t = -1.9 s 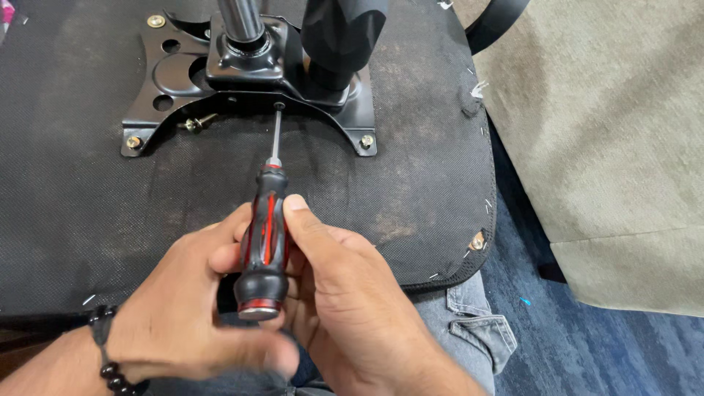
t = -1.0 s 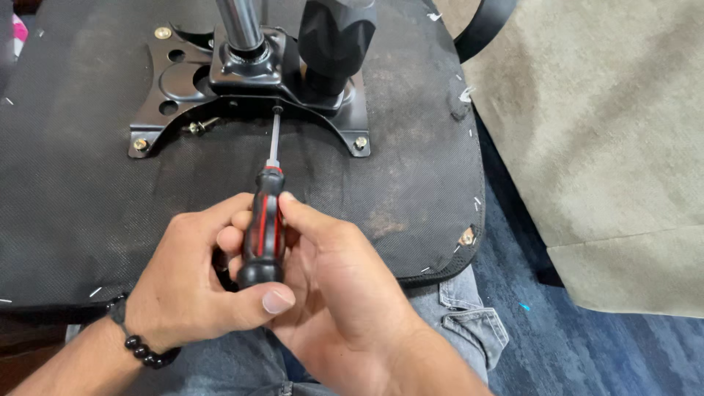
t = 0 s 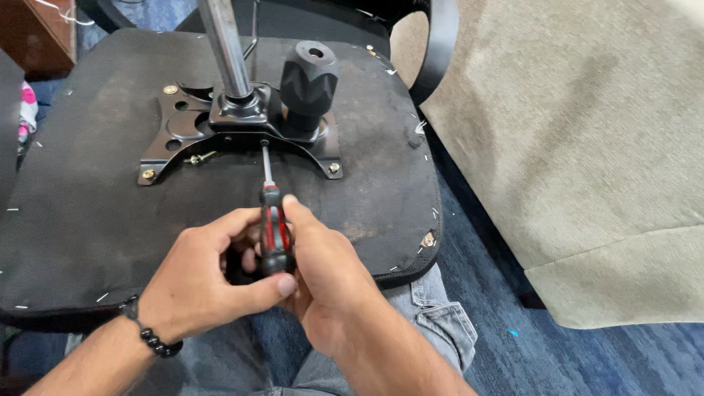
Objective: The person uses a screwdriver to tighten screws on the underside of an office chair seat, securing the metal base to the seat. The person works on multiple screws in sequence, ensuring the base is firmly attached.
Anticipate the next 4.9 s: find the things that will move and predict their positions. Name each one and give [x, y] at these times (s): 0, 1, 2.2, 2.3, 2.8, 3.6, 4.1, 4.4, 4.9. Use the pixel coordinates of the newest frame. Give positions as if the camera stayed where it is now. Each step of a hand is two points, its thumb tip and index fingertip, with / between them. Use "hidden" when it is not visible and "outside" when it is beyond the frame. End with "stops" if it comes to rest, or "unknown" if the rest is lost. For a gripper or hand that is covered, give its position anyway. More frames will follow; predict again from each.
red and black screwdriver: [274, 217] [274, 214] [279, 213] [281, 214] [270, 208] [279, 201] [248, 203] [270, 204] [266, 201]
left hand: [288, 283]/[282, 220] [293, 291]/[277, 235] [302, 289]/[280, 242] [298, 294]/[276, 240] [281, 287]/[273, 254] [287, 260]/[290, 231] [297, 257]/[284, 236] [308, 276]/[294, 227] [291, 290]/[299, 196]
right hand: [293, 205]/[264, 240] [287, 197]/[266, 233] [296, 203]/[271, 241] [290, 190]/[270, 239] [273, 176]/[259, 225] [296, 181]/[263, 209] [251, 171]/[248, 220] [285, 173]/[260, 220] [284, 176]/[257, 200]

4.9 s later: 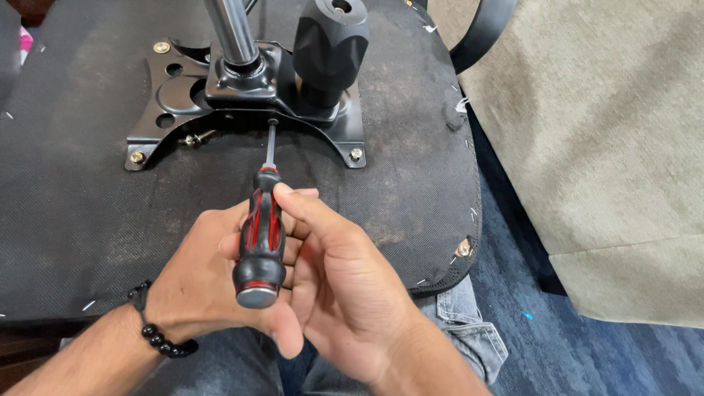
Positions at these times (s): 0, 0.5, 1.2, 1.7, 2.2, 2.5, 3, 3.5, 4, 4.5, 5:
red and black screwdriver: [264, 217] [268, 219] [293, 220] [296, 223] [301, 220] [308, 222] [308, 220] [303, 218] [302, 218] [292, 222] [292, 222]
left hand: [298, 334]/[305, 200] [310, 308]/[315, 224] [328, 315]/[313, 252] [323, 315]/[309, 254] [341, 328]/[307, 247] [345, 317]/[316, 246] [342, 315]/[304, 263] [335, 294]/[317, 242] [301, 199]/[304, 245] [286, 162]/[303, 216] [289, 164]/[303, 208]
right hand: [286, 187]/[252, 220] [270, 179]/[269, 242] [285, 179]/[274, 236] [295, 196]/[281, 243] [321, 197]/[285, 235] [303, 198]/[288, 247] [322, 188]/[289, 245] [327, 202]/[295, 245] [321, 173]/[290, 248] [302, 196]/[266, 245] [289, 200]/[266, 250]

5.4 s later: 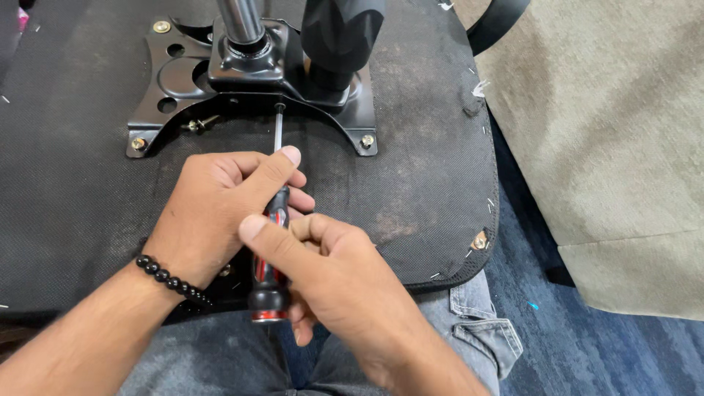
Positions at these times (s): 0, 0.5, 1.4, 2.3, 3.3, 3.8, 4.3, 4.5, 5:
red and black screwdriver: [274, 219] [295, 221] [294, 218] [299, 217] [319, 212] stops
left hand: [289, 152]/[300, 191] [308, 164]/[312, 201] [307, 161]/[303, 200] [310, 163]/[300, 194] [314, 168]/[301, 192] [316, 170]/[311, 208] [312, 167]/[307, 215] stops
right hand: [257, 224]/[270, 272] [303, 203]/[275, 246] [287, 233]/[305, 261] [295, 211]/[291, 246] [312, 203]/[311, 219] [318, 203]/[317, 234] [328, 202]/[286, 243] [302, 213]/[314, 247] [304, 207]/[302, 242]

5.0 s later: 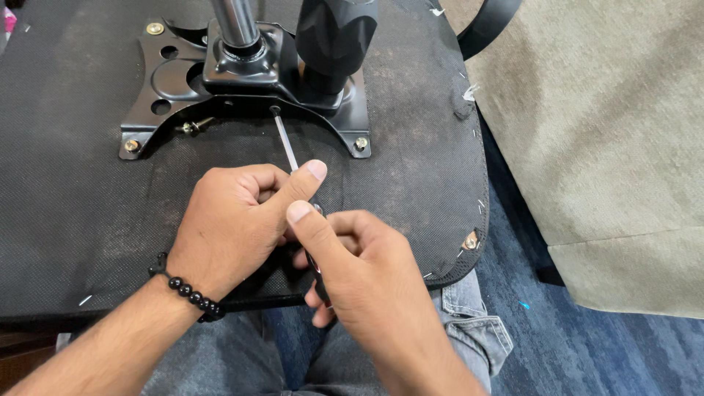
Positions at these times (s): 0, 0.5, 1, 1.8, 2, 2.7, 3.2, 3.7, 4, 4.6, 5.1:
red and black screwdriver: [312, 218] [302, 219] [311, 220] [313, 218] [306, 219] [299, 222] [297, 220] [295, 222] [295, 222] [304, 219] [306, 219]
left hand: [313, 170]/[301, 219] [313, 168]/[304, 216] [311, 169]/[305, 218] [311, 173]/[305, 229] [308, 162]/[303, 229] stops
right hand: [301, 209]/[299, 245] [303, 209]/[279, 255] [317, 201]/[279, 254] [300, 204]/[312, 246] [326, 201]/[290, 246] [307, 212]/[283, 265] [309, 209]/[280, 258] [288, 225]/[306, 246] [317, 209]/[280, 247] [325, 214]/[280, 241] [332, 212]/[287, 250]

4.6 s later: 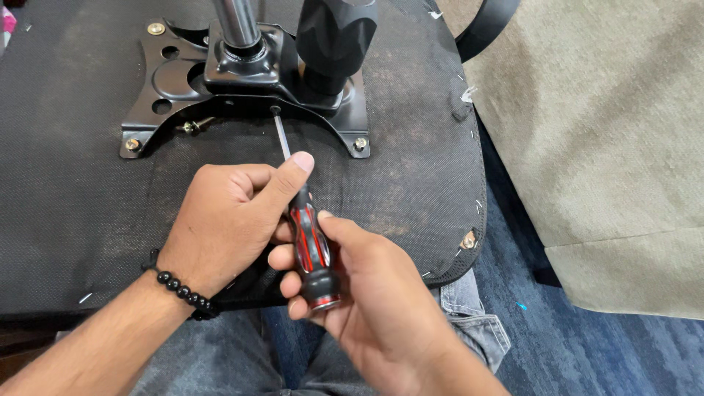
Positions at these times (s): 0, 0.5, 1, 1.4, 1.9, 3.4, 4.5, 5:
red and black screwdriver: [304, 218] [306, 218] [306, 216] [308, 215] [311, 218] [308, 219] [317, 219] [318, 214]
left hand: [303, 162]/[299, 219] [304, 164]/[293, 221] [303, 162]/[299, 222] [304, 168]/[296, 222] [311, 175]/[304, 225] [307, 176]/[306, 225] [315, 178]/[307, 219] [300, 170]/[296, 210]
right hand: [324, 212]/[280, 239] [331, 211]/[287, 248] [325, 200]/[279, 242] [285, 212]/[294, 250] [288, 221]/[305, 250] [307, 191]/[312, 246] [302, 281]/[325, 208] [311, 240]/[336, 231]

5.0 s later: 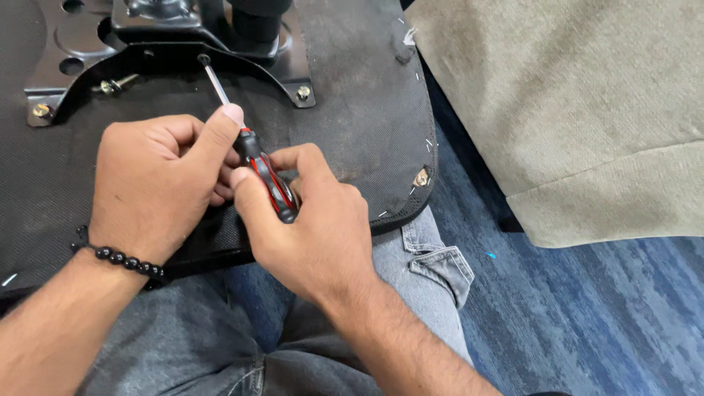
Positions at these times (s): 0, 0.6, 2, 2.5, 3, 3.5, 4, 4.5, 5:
red and black screwdriver: [259, 161] [258, 167] [223, 166] [230, 159] [236, 168] [233, 165] [255, 163] [255, 154] [245, 161]
left hand: [232, 112]/[237, 160] [235, 119]/[237, 161] [176, 89]/[204, 140] [193, 91]/[213, 132] [220, 102]/[224, 152] [232, 108]/[242, 157] [246, 115]/[247, 182] [262, 104]/[256, 192] [255, 99]/[266, 175]
right hand: [251, 185]/[280, 178] [228, 194]/[276, 189] [202, 153]/[238, 217] [218, 140]/[216, 182] [245, 156]/[229, 179] [212, 224]/[263, 184] [268, 161]/[226, 166] [269, 160]/[204, 178] [275, 164]/[205, 211]

